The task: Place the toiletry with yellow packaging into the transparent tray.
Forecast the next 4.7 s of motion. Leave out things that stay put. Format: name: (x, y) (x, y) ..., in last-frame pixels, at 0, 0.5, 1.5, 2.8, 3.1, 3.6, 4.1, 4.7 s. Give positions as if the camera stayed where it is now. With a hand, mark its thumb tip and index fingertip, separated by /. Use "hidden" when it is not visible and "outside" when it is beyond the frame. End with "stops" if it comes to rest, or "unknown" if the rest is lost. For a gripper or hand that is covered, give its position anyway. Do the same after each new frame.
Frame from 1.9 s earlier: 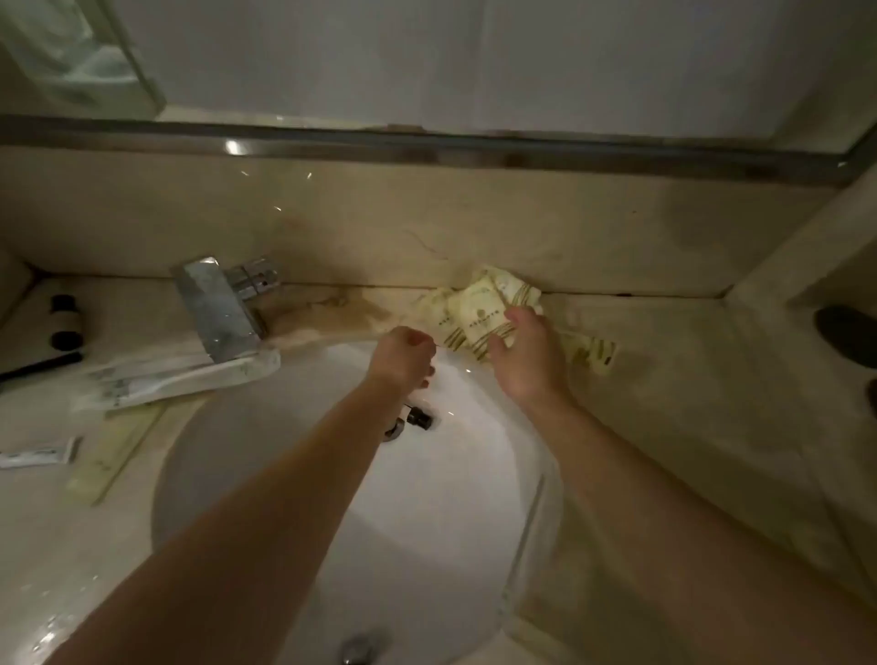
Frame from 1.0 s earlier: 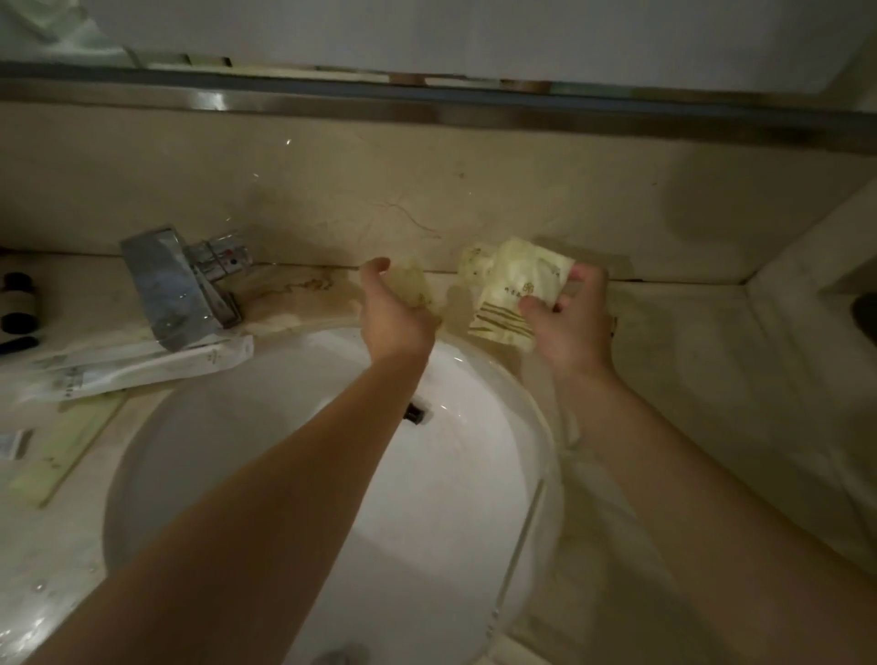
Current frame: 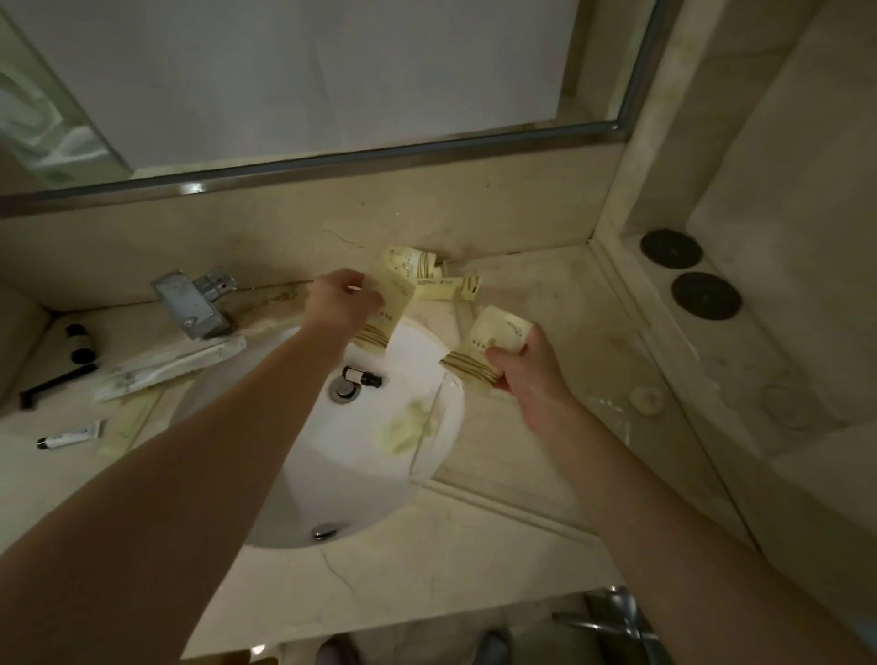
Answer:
transparent plastic tray: (521, 452) (521, 452) (469, 467) (320, 546) (319, 546) (322, 545) stops
square yellow sachet: (488, 347) (544, 429) (481, 512) (297, 614) (293, 617) (304, 618) (298, 623) (306, 616)
square yellow sachet: (382, 308) (460, 438) (415, 516) (221, 635) (215, 634) (217, 635) (210, 642) (208, 640)
left hand: (379, 302)/(379, 288) (460, 412)/(476, 405) (411, 485)/(422, 476) (239, 625)/(257, 573) (219, 645)/(251, 572) (219, 642)/(253, 575) (221, 651)/(252, 574) (253, 570)/(255, 525)
right hand: (485, 351)/(498, 330) (549, 424)/(555, 400) (495, 521)/(499, 493) (331, 597)/(352, 559) (310, 609)/(307, 567) (344, 574)/(326, 566) (317, 604)/(314, 563) (292, 528)/(312, 504)

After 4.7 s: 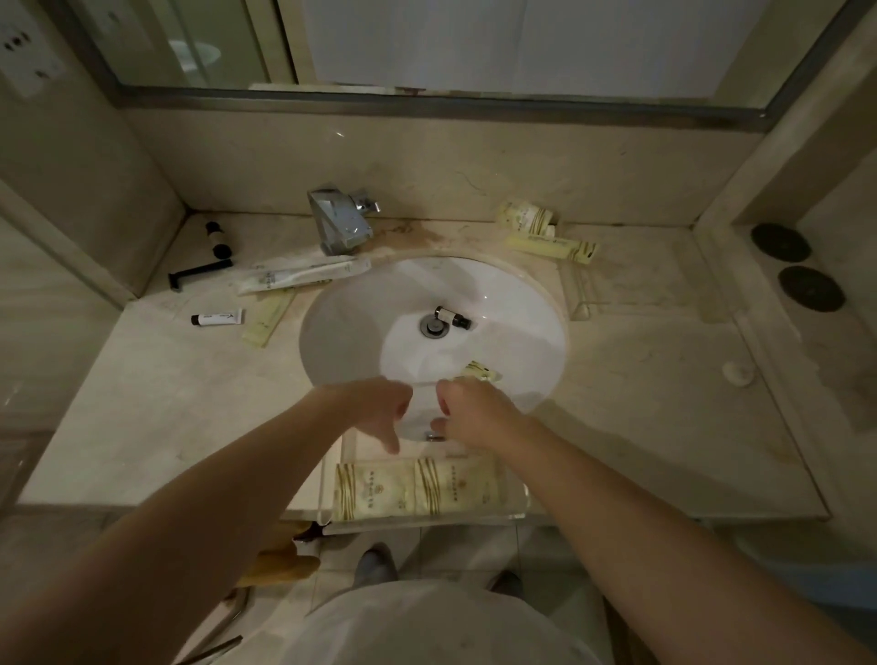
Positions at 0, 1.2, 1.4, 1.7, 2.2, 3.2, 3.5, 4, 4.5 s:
small yellow sachet: (480, 373) (470, 398) (472, 401) (474, 407) (476, 323) (413, 303) (407, 330) (387, 360) (379, 431)
small yellow sachet: (528, 218) (516, 216) (515, 218) (520, 207) (518, 198) (477, 282) (476, 297) (467, 345) (471, 425)
left hand: (399, 448)/(398, 414) (489, 378)/(481, 373) (480, 396)/(475, 366) (474, 399)/(474, 371) (471, 307)/(464, 296) (392, 305)/(407, 293) (382, 311)/(398, 317) (352, 366)/(379, 342) (362, 423)/(370, 408)
right hand: (432, 421)/(447, 406) (525, 226)/(523, 222) (524, 227)/(525, 225) (540, 213)/(532, 210) (519, 204)/(529, 195) (483, 266)/(484, 254) (490, 300)/(487, 280) (494, 348)/(472, 340) (479, 433)/(461, 409)

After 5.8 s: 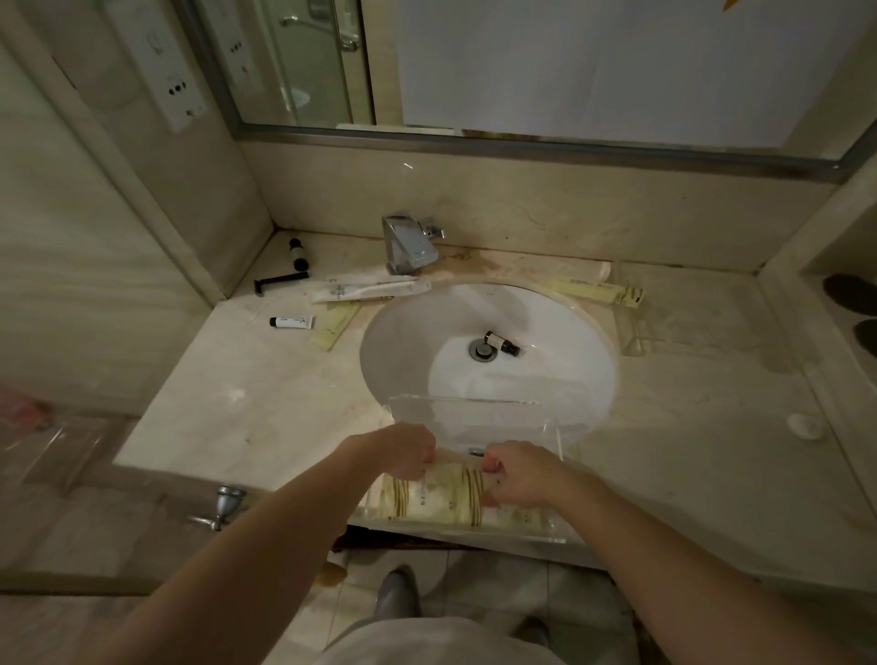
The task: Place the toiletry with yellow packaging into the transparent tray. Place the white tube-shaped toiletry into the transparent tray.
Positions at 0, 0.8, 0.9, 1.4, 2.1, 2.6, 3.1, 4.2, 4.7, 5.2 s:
long yellow packet: (598, 291) (598, 291) (598, 291) (598, 291) (596, 286) (549, 279) (479, 307) (444, 322) (496, 334) (529, 366)
long yellow packet: (334, 324) (334, 324) (334, 324) (334, 324) (343, 318) (348, 315) (351, 327) (364, 292) (416, 330) (452, 401)
left hand: (415, 464)/(424, 459) (465, 423)/(462, 402) (480, 398)/(477, 386) (436, 340)/(425, 320) (372, 344)/(371, 330) (360, 337)/(362, 316) (364, 353)/(352, 339) (357, 314)/(366, 311) (394, 358)/(414, 350) (425, 403)/(456, 396)
right hand: (484, 499)/(482, 472) (489, 429)/(499, 426) (500, 412)/(507, 410) (541, 343)/(545, 328) (563, 318)/(571, 298) (556, 327)/(549, 304) (492, 335)/(493, 325) (452, 324)/(447, 322) (488, 328)/(489, 327) (501, 347)/(524, 357)

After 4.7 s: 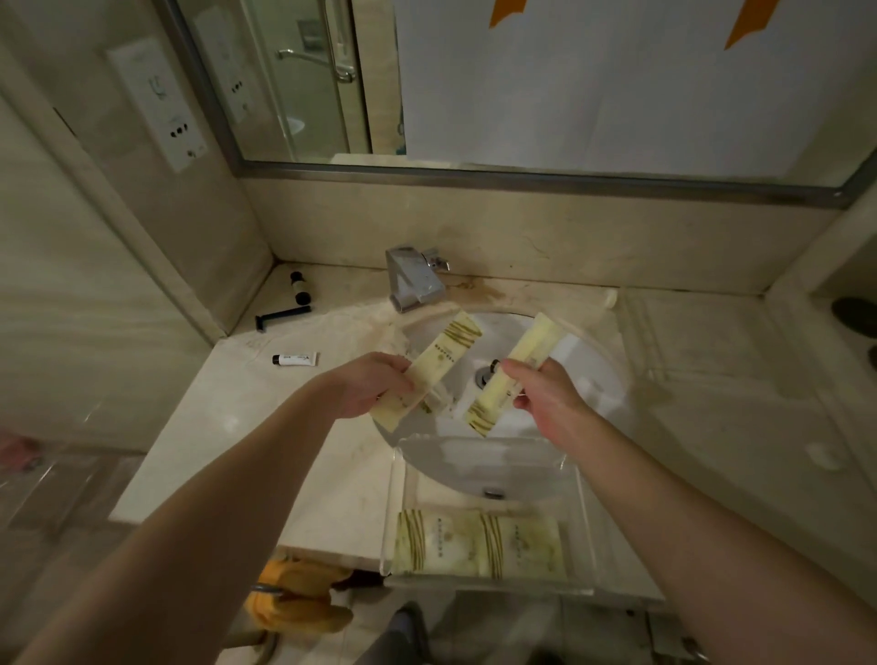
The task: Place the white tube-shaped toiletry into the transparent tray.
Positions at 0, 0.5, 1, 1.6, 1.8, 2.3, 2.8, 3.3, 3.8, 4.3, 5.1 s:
long yellow packet: (513, 374) (550, 410) (534, 432) (525, 443) (533, 438) (519, 445) (529, 430) (563, 421) (516, 427) (482, 495) (475, 497)
long yellow packet: (428, 370) (468, 444) (473, 492) (466, 494) (472, 482) (486, 424) (481, 419) (479, 499) (472, 499) hidden hidden
left hand: (406, 399)/(426, 391) (438, 445)/(470, 436) (442, 465)/(464, 469) (432, 463)/(456, 471) (437, 446)/(463, 456) (488, 395)/(478, 364) (479, 424)/(487, 410) (464, 475)/(479, 482) (472, 443)/(478, 423) (435, 470)/(450, 474) (421, 395)/(417, 397)
right hand: (502, 365)/(503, 365) (517, 387)/(541, 396) (541, 431)/(527, 410) (521, 436)/(510, 420) (522, 427)/(515, 418) (506, 438)/(500, 421) (513, 419)/(510, 398) (568, 394)/(559, 392) (531, 423)/(530, 410) (523, 490)/(514, 480) (483, 426)/(486, 422)

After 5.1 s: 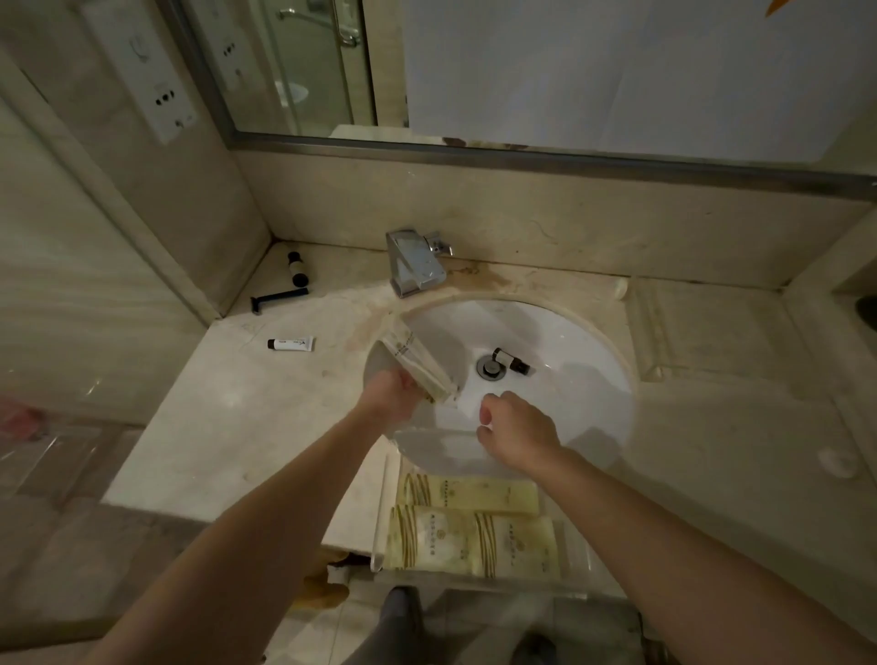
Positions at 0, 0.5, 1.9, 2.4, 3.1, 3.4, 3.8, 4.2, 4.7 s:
long yellow packet: (418, 380) (418, 376) (427, 360) (442, 379) (460, 402) (525, 398) (563, 395) (567, 406) (549, 413)
long pale yellow packet: hidden (411, 372) (421, 361) (436, 377) (458, 361) (429, 365) (429, 425) (480, 452) (478, 466)
left hand: (418, 388)/(414, 390) (416, 365)/(411, 360) (437, 340)/(424, 339) (459, 348)/(445, 348) (468, 363)/(475, 359) (432, 356)/(443, 349) (435, 416)/(447, 411) (479, 435)/(489, 433) (454, 460)/(452, 403)
right hand: (482, 422)/(485, 418) (437, 409)/(436, 396) (430, 354)/(439, 348) (451, 347)/(474, 307) (496, 375)/(499, 369) (566, 370)/(565, 365) (604, 375)/(605, 371) (614, 399)/(613, 393) (601, 406)/(602, 395)

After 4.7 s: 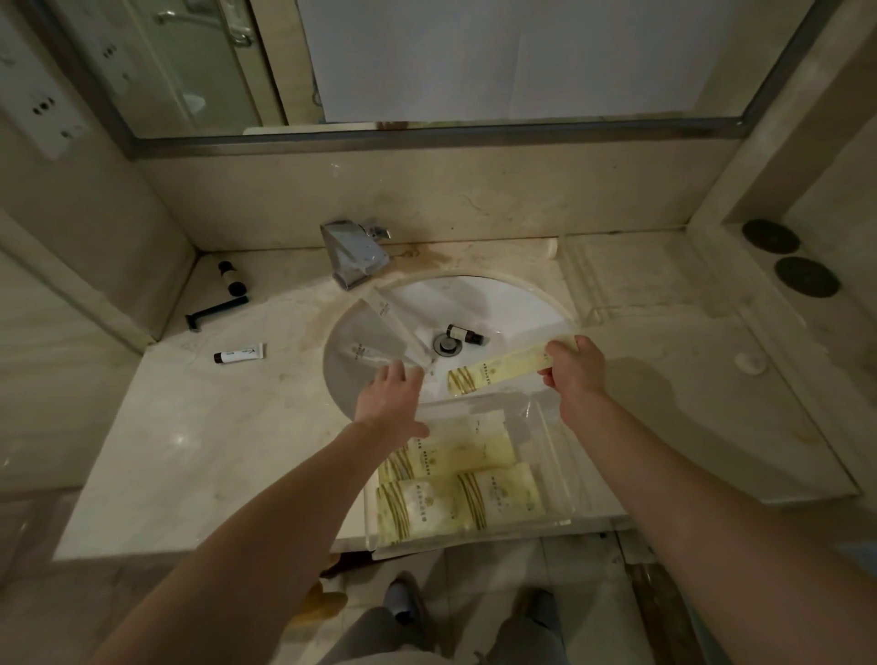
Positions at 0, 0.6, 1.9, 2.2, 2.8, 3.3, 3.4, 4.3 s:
long yellow packet: (508, 366) (450, 425) (441, 438) stops
white wrapped toothbrush: (384, 358) (384, 358) (384, 358) (374, 346) (358, 343) (389, 347) (386, 345) (445, 411)
white wrapped toothbrush: (400, 325) (400, 325) (400, 325) (392, 316) (389, 315) (444, 315) (451, 317) (563, 335)
left hand: (429, 430)/(417, 377) (392, 430)/(385, 389) (394, 360)/(375, 362) (381, 343)/(368, 351) (378, 346)/(372, 350) (382, 349)/(369, 334) (389, 344)/(374, 330) (460, 410)/(463, 394)
right hand: (553, 350)/(551, 342) (490, 416)/(493, 409) (441, 365)/(440, 362) (409, 347)/(408, 342) (387, 334)/(383, 340) (453, 315)/(463, 305) (453, 313)/(477, 306) (550, 315)/(551, 325)

